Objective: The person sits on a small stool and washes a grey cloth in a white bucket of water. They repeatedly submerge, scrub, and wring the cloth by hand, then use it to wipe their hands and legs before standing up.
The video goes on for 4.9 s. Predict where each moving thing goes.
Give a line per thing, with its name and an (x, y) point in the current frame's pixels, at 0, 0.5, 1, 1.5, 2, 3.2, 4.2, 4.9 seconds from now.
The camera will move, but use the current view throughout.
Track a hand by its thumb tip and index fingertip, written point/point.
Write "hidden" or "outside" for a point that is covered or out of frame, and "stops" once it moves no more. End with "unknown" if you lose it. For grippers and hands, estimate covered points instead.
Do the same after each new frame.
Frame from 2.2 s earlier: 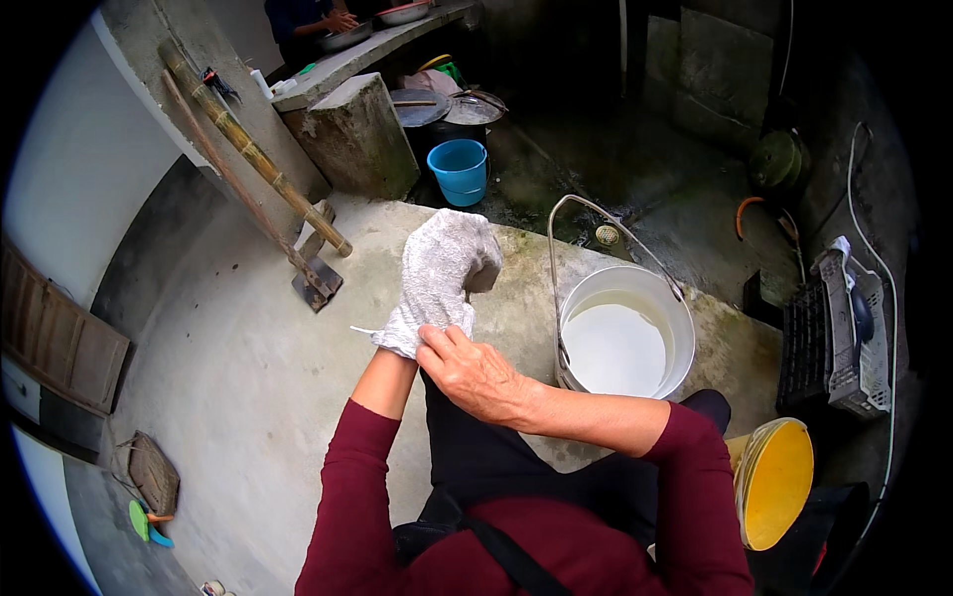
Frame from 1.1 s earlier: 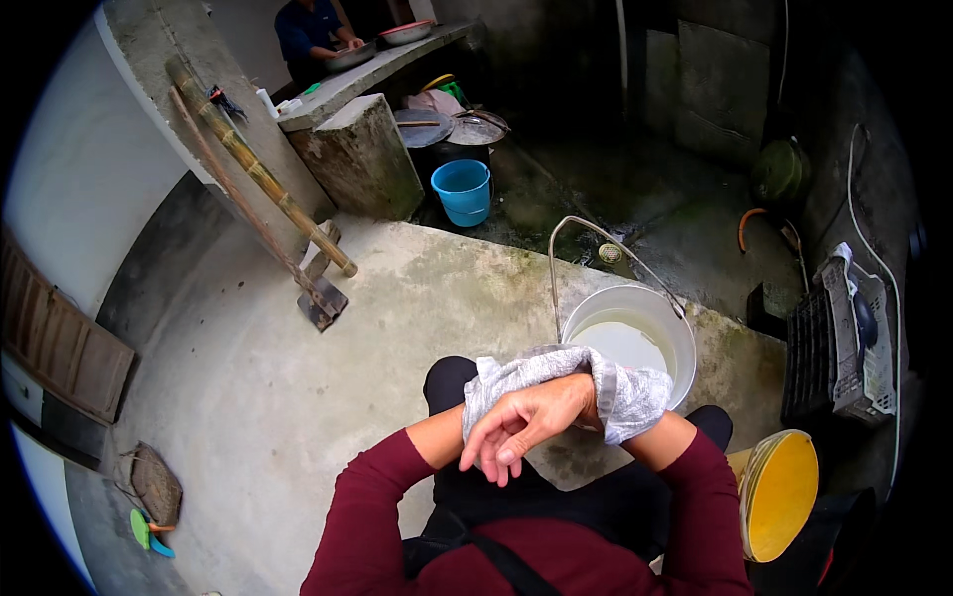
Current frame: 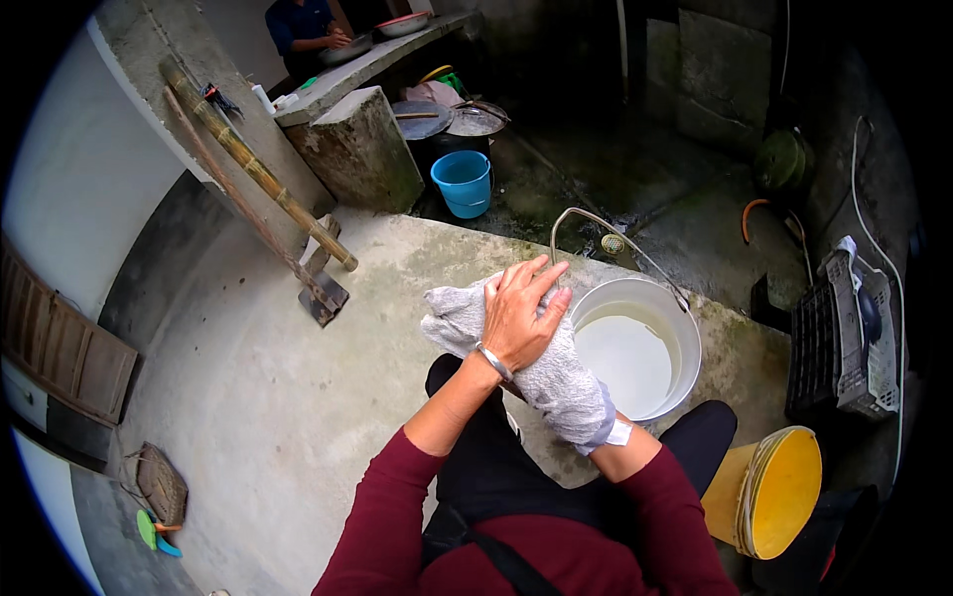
grey cloth: (543, 365) (503, 355) (556, 334) (503, 322) (538, 360) (558, 343) (557, 364) (566, 353)
left hand: (569, 299)/(562, 266) (530, 363)/(536, 331) (525, 359)/(530, 348) (474, 310)/(544, 240) (514, 251)/(448, 219) (526, 332)/(529, 342) (533, 324)/(545, 337) (541, 322)/(559, 321)
right hand: (531, 366)/(516, 363) (494, 334)/(515, 324) (529, 331)/(529, 302) (526, 310)/(534, 281) (508, 329)/(507, 299) (541, 295)/(526, 281) (531, 312)/(524, 328) (540, 319)/(534, 321)

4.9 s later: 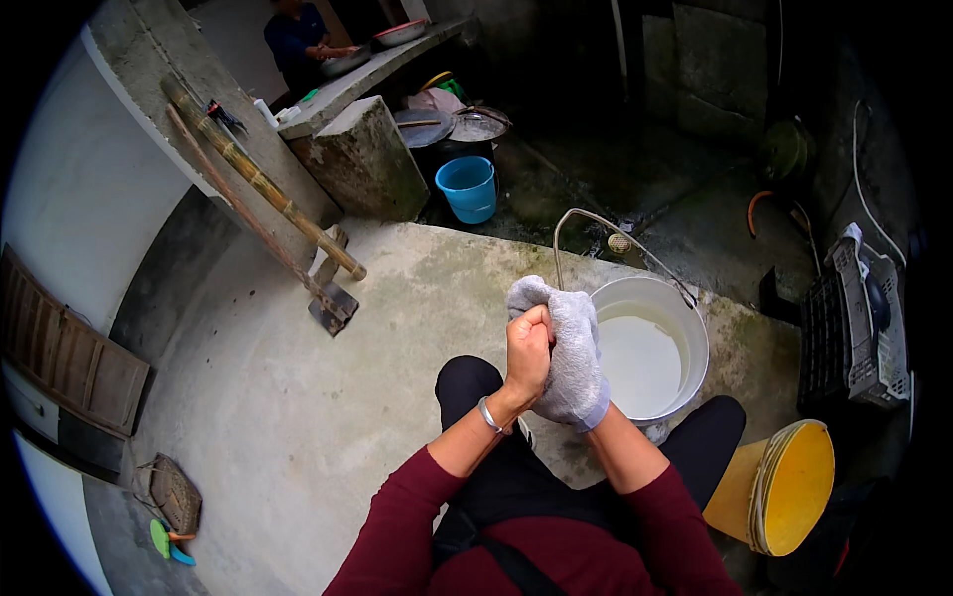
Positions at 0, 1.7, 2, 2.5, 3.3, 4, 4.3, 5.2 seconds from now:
grey cloth: (572, 355) (590, 351) (589, 358) (586, 362) (557, 332) (547, 411) (552, 420) (560, 369)
left hand: (547, 324)/(564, 322) (536, 315)/(541, 295) (534, 324)/(539, 300) (533, 324)/(539, 303) (528, 328)/(562, 316) (556, 336)/(580, 316) (567, 395)/(581, 383) (596, 377)/(601, 357)
right hand: (545, 321)/(539, 323) (571, 319)/(550, 297) (566, 324)/(550, 301) (566, 328)/(549, 305) (526, 352)/(525, 320) (582, 277)/(563, 263) (579, 263)/(569, 261) (557, 276)/(562, 263)

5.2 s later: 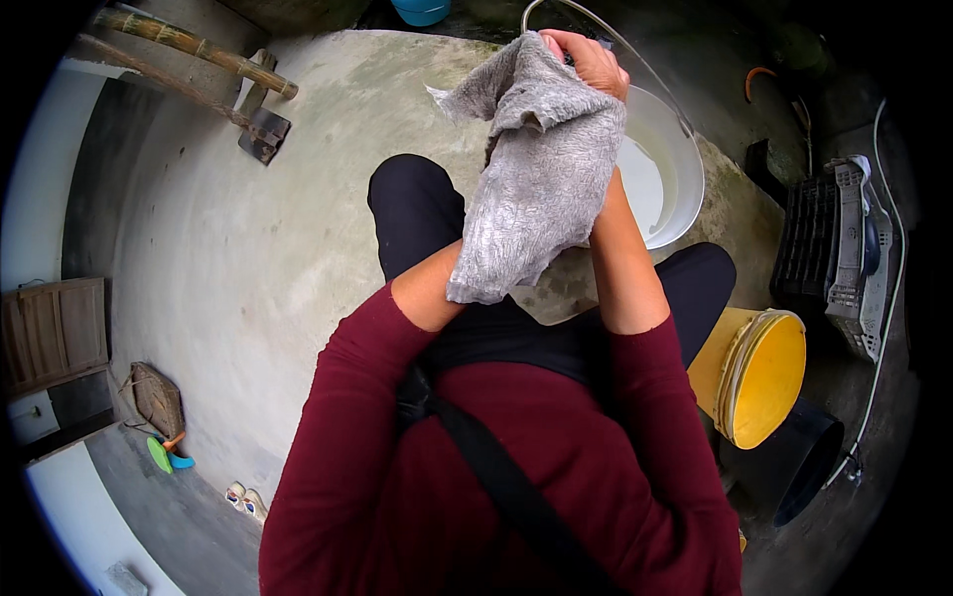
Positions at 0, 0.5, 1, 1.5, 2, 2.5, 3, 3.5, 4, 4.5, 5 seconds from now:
grey cloth: (533, 171) (522, 222) (378, 197) (394, 187) (414, 186) (447, 123) (450, 181) (468, 144) (535, 146) (439, 235) (512, 303)
left hand: (582, 188)/(589, 164) (553, 183)/(574, 152) (340, 221)/(361, 194) (334, 240)/(325, 217) (438, 303)/(427, 301) (437, 310)/(431, 307) (427, 306)/(419, 302) (432, 309)/(420, 304) (431, 309)/(418, 306) (418, 324)/(405, 321) (415, 281)/(389, 283)
right hand: (536, 48)/(543, 34) (510, 136)/(489, 118) (396, 229)/(387, 206) (394, 158)/(401, 149) (402, 262)/(397, 239) (437, 122)/(446, 104) (381, 206)/(390, 182) (490, 119)/(488, 124) (581, 100)/(559, 94) (424, 299)/(422, 275) (554, 265)/(565, 291)

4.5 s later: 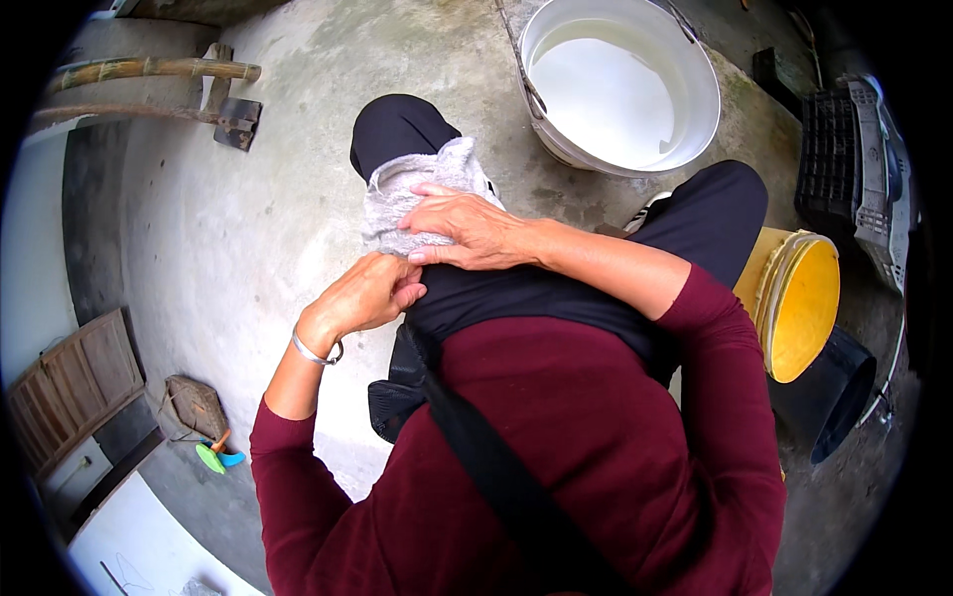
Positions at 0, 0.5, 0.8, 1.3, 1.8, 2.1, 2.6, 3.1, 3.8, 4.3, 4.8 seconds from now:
grey cloth: (421, 191) (518, 253) (524, 246) (580, 201) (581, 199) (583, 196) (589, 191) (683, 172) (739, 180) (772, 252) (755, 210)
left hand: (419, 292)/(405, 292) (405, 247)/(378, 255) (430, 248)/(398, 251) (419, 285)/(396, 284) (411, 287)/(385, 294) (407, 290)/(383, 301) (405, 358)/(397, 361) (442, 319)/(454, 300) (622, 302)/(657, 291) (605, 297)/(639, 291) (615, 310)/(652, 319)
right hand: (418, 266)/(412, 239) (559, 203)/(577, 230) (572, 191)/(583, 221) (631, 151)/(620, 175) (633, 149)/(622, 172) (636, 147)/(623, 168) (646, 143)/(638, 171) (780, 161)/(761, 175) (741, 192)/(753, 177) (786, 268)/(781, 250) (742, 225)/(755, 218)

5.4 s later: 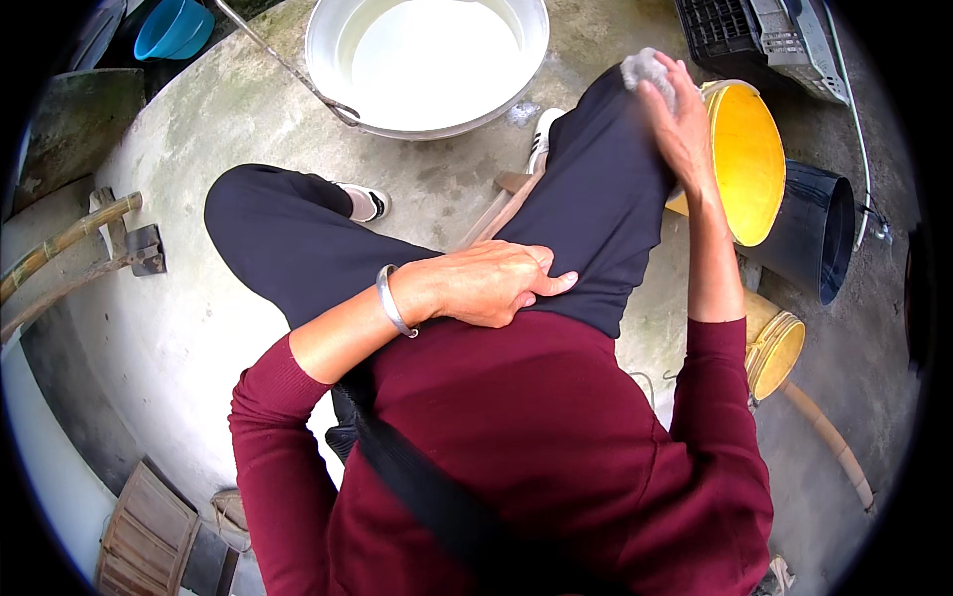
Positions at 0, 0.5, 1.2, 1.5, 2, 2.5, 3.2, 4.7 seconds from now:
grey cloth: (646, 74) (650, 65) (634, 58) (605, 53) (590, 56) (423, 86) (137, 269) (155, 567)
left hand: (522, 299)/(574, 285) (288, 235)/(298, 197) (312, 266)/(293, 196) (318, 244)/(302, 184) (330, 266)/(320, 219) (375, 307)/(368, 265) (127, 377)/(129, 328) (164, 589)/(165, 585)
right hand: (642, 82)/(656, 78) (646, 67)/(663, 63) (633, 59)/(650, 58) (608, 57)/(622, 56) (594, 55)/(605, 55) (585, 111)/(590, 97) (132, 286)/(143, 249) (157, 551)/(159, 553)

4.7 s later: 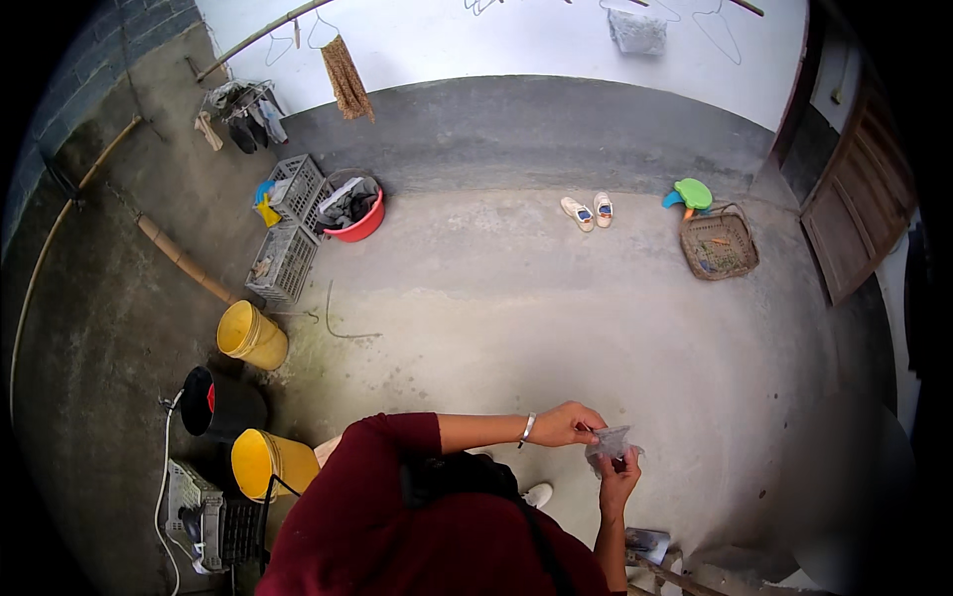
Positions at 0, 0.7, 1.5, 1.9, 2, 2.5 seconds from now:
grey cloth: (610, 448) (418, 295) (328, 235) (276, 200) (288, 211) (270, 166)
left hand: (594, 443)/(604, 437) (391, 280)/(395, 286) (281, 243)/(281, 245) (242, 217)/(246, 218) (251, 218)/(251, 217) (237, 165)/(238, 166)
right hand: (600, 455)/(610, 446) (442, 310)/(451, 308) (365, 227)/(369, 230) (313, 178)/(311, 181) (319, 188)/(317, 191) (306, 142)/(306, 141)

